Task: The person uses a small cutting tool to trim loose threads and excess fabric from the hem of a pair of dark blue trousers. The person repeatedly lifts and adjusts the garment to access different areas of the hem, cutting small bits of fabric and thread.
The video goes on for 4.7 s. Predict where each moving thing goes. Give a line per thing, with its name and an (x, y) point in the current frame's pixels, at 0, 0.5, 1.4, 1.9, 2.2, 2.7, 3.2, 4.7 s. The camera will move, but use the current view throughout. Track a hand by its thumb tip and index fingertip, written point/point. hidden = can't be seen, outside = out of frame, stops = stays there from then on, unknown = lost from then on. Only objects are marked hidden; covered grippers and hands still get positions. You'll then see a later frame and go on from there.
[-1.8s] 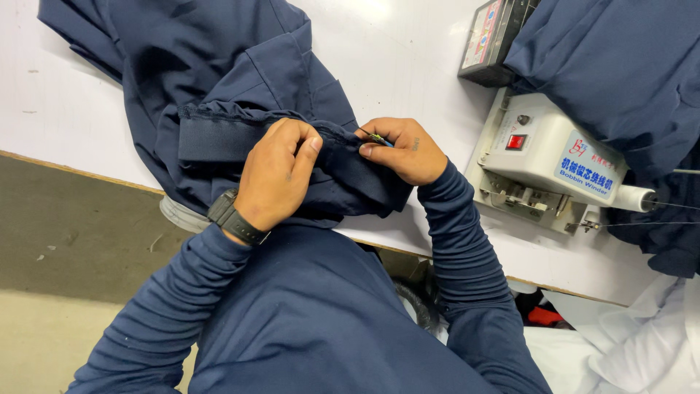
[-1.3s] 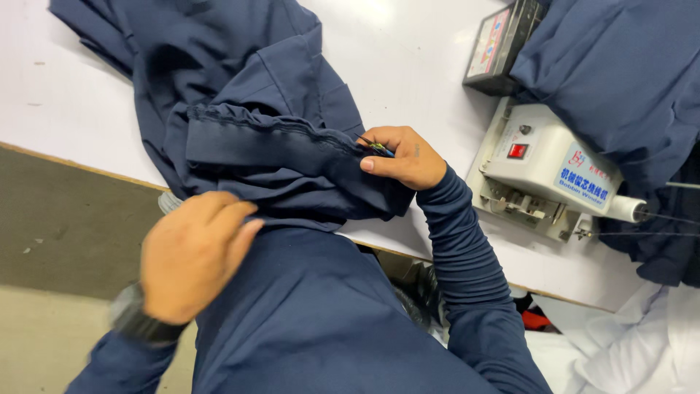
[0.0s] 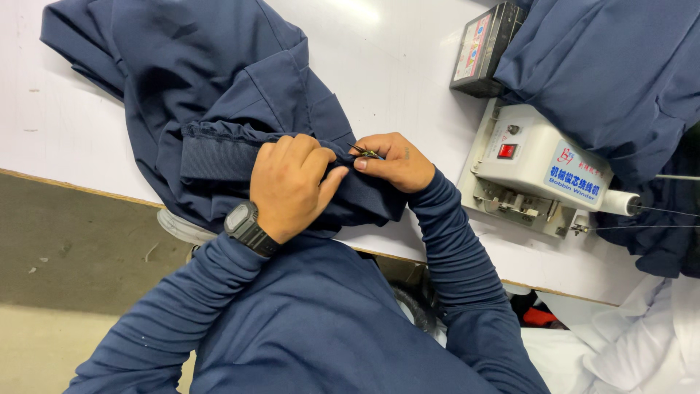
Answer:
small thread snips: (366, 153) (368, 151) (364, 152) (368, 153) (367, 154) (369, 152) (370, 154) (343, 172)
left hand: (343, 172)/(332, 160) (316, 165)/(309, 164) (307, 163)/(304, 163) (341, 178)/(337, 154) (334, 170)/(328, 165) (351, 190)/(328, 163) (330, 174)/(326, 166) (329, 177)/(323, 170)
right hand: (357, 163)/(351, 165) (357, 161)/(353, 161) (354, 162)/(351, 165) (359, 162)/(354, 163) (359, 163)/(355, 164) (361, 162)/(355, 164) (363, 164)/(354, 153) (351, 183)/(352, 165)

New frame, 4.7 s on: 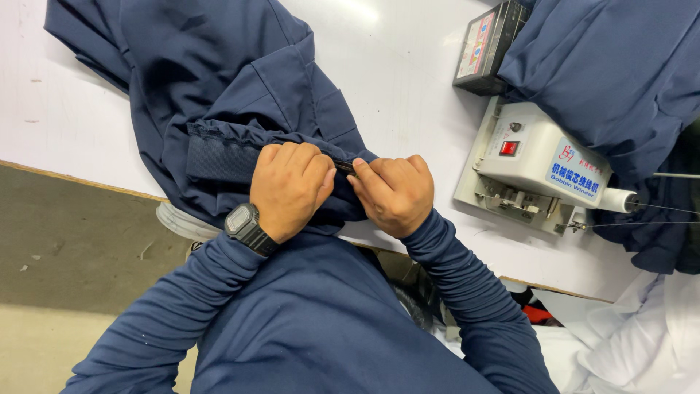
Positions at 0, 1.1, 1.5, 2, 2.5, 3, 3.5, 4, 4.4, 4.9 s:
small thread snips: (347, 167) (357, 171) (360, 167) (350, 167) (343, 164) (341, 161) (341, 159) (352, 157) (361, 149) (349, 149)
left hand: (333, 172)/(327, 166) (206, 255)/(178, 261) (301, 195)/(286, 185) (327, 167)/(319, 167) (329, 165)/(321, 163) (328, 166)/(319, 162) (308, 196)/(300, 191) (209, 231)/(202, 228) (316, 163)/(311, 164) (298, 160)/(293, 157)
right hand: (354, 179)/(357, 160) (357, 180)/(363, 158) (359, 175)/(366, 154) (350, 175)/(357, 155) (349, 174)/(352, 157) (346, 173)/(349, 155) (346, 170)/(349, 153) (351, 166)/(358, 144) (339, 162)/(350, 136) (335, 163)/(340, 147)

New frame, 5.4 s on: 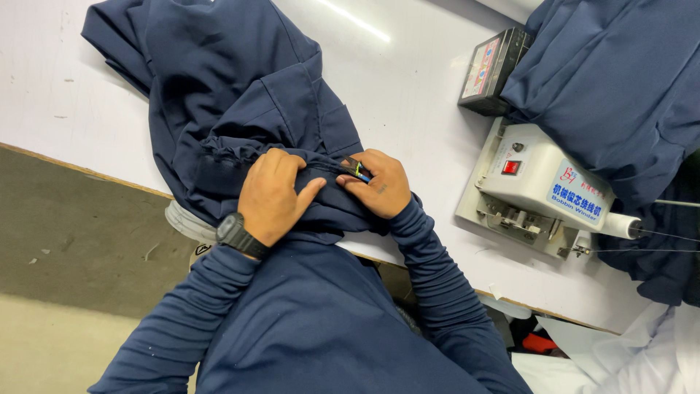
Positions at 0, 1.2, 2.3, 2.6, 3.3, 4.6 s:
small thread snips: (357, 170) (349, 177) (319, 185) (316, 183) (323, 185) (363, 174)
left hand: (318, 181)/(304, 165) (307, 179)/(296, 172) (299, 190)/(292, 188) (299, 190)/(292, 187) (297, 189)/(289, 186) (285, 197)/(281, 191)
right hand: (340, 180)/(347, 163) (345, 185)/(355, 167) (322, 195)/(324, 176) (320, 191)/(321, 173) (325, 191)/(326, 175) (352, 176)/(359, 159)

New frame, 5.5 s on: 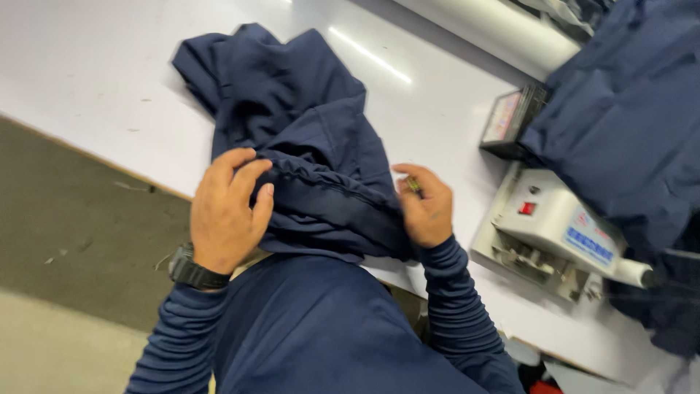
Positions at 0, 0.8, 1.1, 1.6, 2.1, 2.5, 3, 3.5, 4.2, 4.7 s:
dark blue trousers: (295, 148) (306, 151) (303, 147) (296, 149) (296, 150) (299, 150) (296, 144) (301, 137) (312, 143) (306, 147)
small thread snips: (412, 185) (451, 240) (392, 223) (378, 248) (418, 225) (375, 234) (434, 230) (447, 243) (409, 194) (439, 241)
left hand: (261, 189)/(257, 168) (262, 178)/(249, 149) (255, 211)/(256, 188) (252, 219)/(232, 172) (283, 226)/(263, 197) (319, 234)/(307, 203) (329, 218)/(319, 186) (305, 224)/(308, 178) (324, 205)/(322, 155) (257, 205)/(265, 153)
right hand: (407, 184)/(402, 171) (430, 240)/(443, 221) (371, 228)/(386, 195) (360, 246)/(368, 229) (397, 217)/(408, 194) (356, 229)/(359, 208) (420, 221)/(426, 204) (431, 245)/(440, 223) (388, 201)/(400, 175) (421, 246)/(439, 209)

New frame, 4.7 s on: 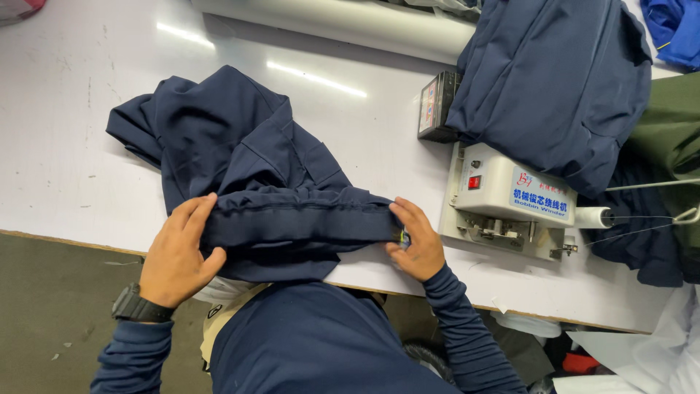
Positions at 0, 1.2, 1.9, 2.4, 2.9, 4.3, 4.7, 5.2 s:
dark blue trousers: (249, 181) (257, 180) (268, 180) (261, 172) (251, 174) (246, 172) (249, 169) (257, 182)
small thread snips: (402, 235) (452, 146) (416, 154) (433, 148) (384, 227) (375, 241) (416, 203) (382, 212)
left hand: (216, 247)/(209, 196) (170, 163)/(189, 164) (243, 160)/(239, 133) (335, 204)/(342, 200) (338, 223)/(347, 193) (350, 260)/(367, 218) (344, 259)/(358, 199) (282, 255)/(278, 236)
right hand: (389, 245)/(393, 206) (440, 149)/(433, 165) (405, 156)/(403, 165) (419, 151)/(417, 156) (338, 255)/(364, 199) (375, 254)/(375, 227) (391, 227)/(391, 192) (379, 224)/(374, 194)

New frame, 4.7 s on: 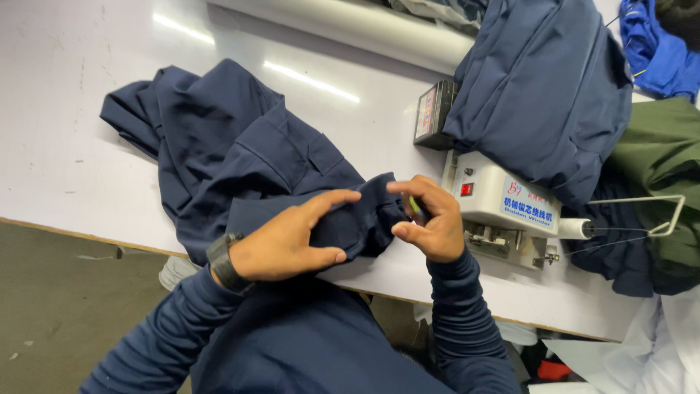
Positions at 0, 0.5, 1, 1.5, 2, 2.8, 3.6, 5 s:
dark blue trousers: (249, 164) (254, 178) (258, 182) (257, 176) (246, 168) (250, 166) (247, 160) (242, 159)
small thread snips: (412, 207) (376, 215) (410, 195) (459, 225) (408, 218) (388, 188) (264, 206) (223, 217)
left hand: (341, 258)/(358, 200) (276, 252)/(274, 233) (217, 263)/(219, 225) (171, 238)/(187, 219) (248, 241)/(245, 227) (184, 194)/(190, 142) (223, 209)/(204, 203) (211, 221)/(212, 228)
right hand: (387, 229)/(388, 195) (373, 227)/(369, 197) (396, 213)/(406, 192) (437, 206)/(444, 200) (396, 209)/(396, 200) (377, 189)/(382, 173) (256, 215)/(252, 187) (238, 221)/(227, 209)

